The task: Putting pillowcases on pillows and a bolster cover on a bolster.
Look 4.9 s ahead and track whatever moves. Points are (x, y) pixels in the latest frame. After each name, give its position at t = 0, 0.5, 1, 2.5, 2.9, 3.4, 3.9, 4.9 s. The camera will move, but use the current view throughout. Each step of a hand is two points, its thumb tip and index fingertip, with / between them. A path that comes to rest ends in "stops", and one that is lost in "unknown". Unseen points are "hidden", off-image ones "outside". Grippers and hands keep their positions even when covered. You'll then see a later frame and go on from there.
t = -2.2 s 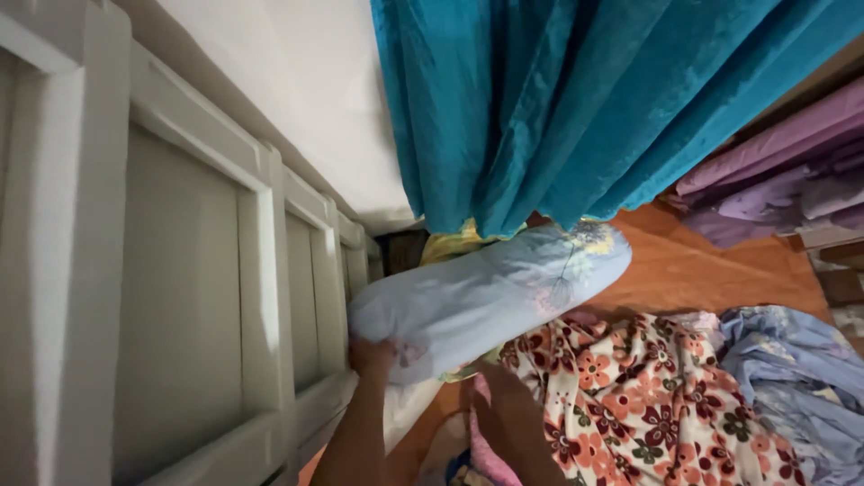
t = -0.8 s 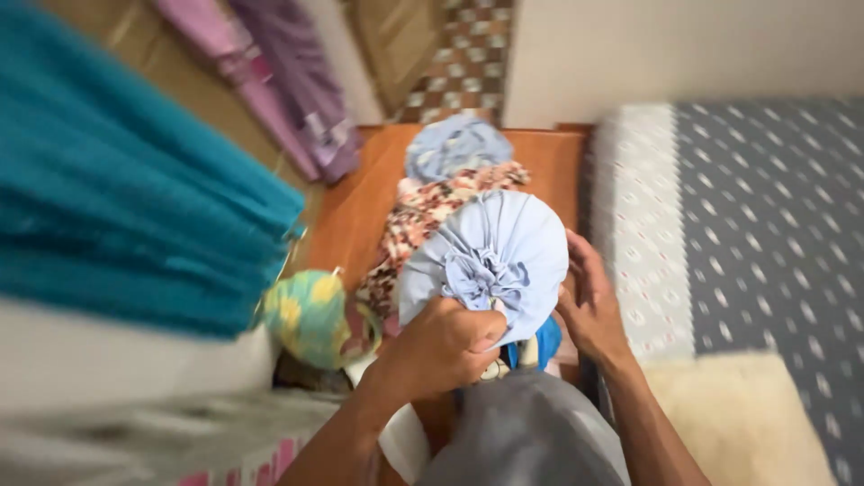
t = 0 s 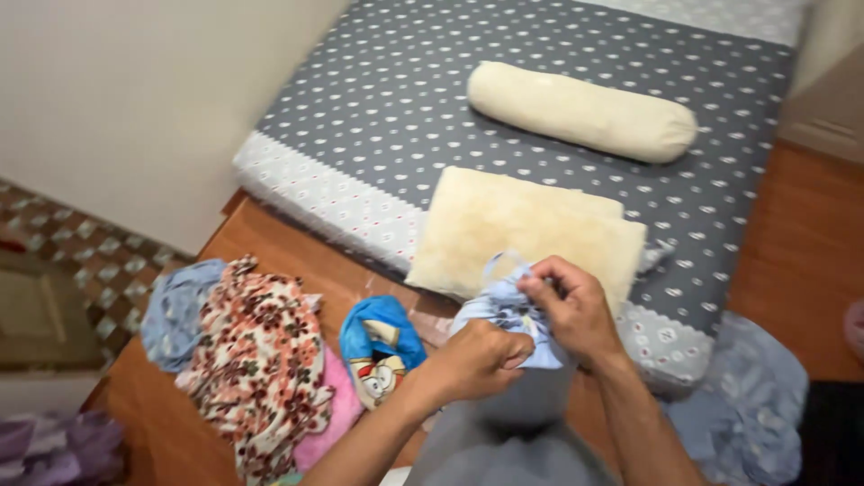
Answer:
bolster in light blue cover: (513, 317) (589, 323) (614, 331) (625, 332) (624, 341) (638, 344) (614, 343) (625, 350)
left hand: (518, 368)/(501, 360) (598, 317)/(596, 277) (603, 307)/(614, 291) (609, 315)/(621, 307) (611, 324)/(617, 321) (636, 311)/(628, 314) (617, 294)/(607, 305) (624, 325)/(611, 307)
right hand: (526, 287)/(526, 289) (614, 297)/(614, 299) (659, 287)/(656, 291) (652, 296)/(660, 287) (646, 323)/(650, 322) (661, 319)/(652, 325) (636, 322)/(641, 316) (656, 310)/(658, 307)

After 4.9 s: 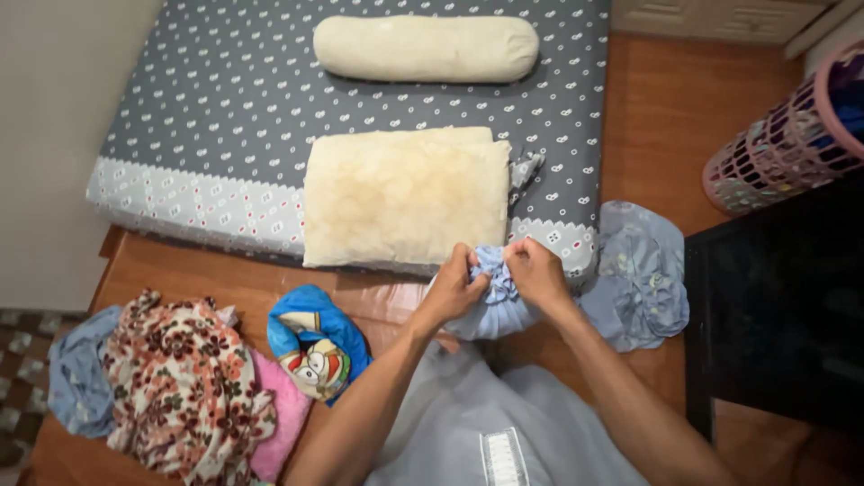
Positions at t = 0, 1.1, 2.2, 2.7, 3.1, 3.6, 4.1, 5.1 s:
bolster in light blue cover: (493, 297) (486, 306) (486, 294) (480, 295) (479, 300) (477, 300) (488, 286) (470, 287)
left hand: (486, 275)/(472, 261) (487, 276)/(489, 266) (483, 265)/(479, 260) (477, 265)/(481, 267) (479, 261)/(481, 269) (478, 263)/(480, 269) (477, 239)/(474, 240) (489, 175)/(494, 172)
right hand: (510, 252)/(513, 249) (502, 263)/(504, 257) (495, 266)/(499, 265) (489, 271)/(492, 255) (493, 273)/(488, 260) (484, 276)/(484, 270) (534, 212)/(548, 198) (484, 267)/(483, 263)

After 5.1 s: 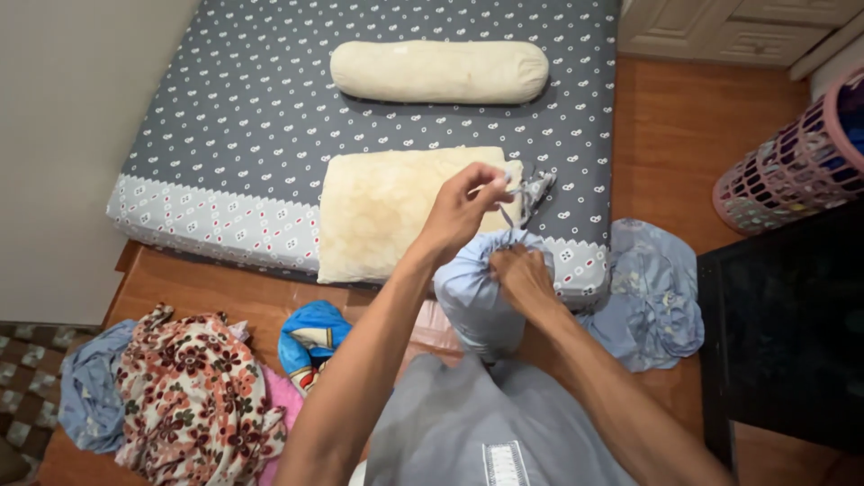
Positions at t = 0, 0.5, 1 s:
bolster in light blue cover: (483, 290) (484, 300) (487, 310)
left hand: (504, 180)/(510, 178) (485, 265)/(459, 245) (485, 272)/(461, 248)
right hand: (496, 272)/(495, 269) (486, 289)/(479, 279) (492, 292)/(490, 287)

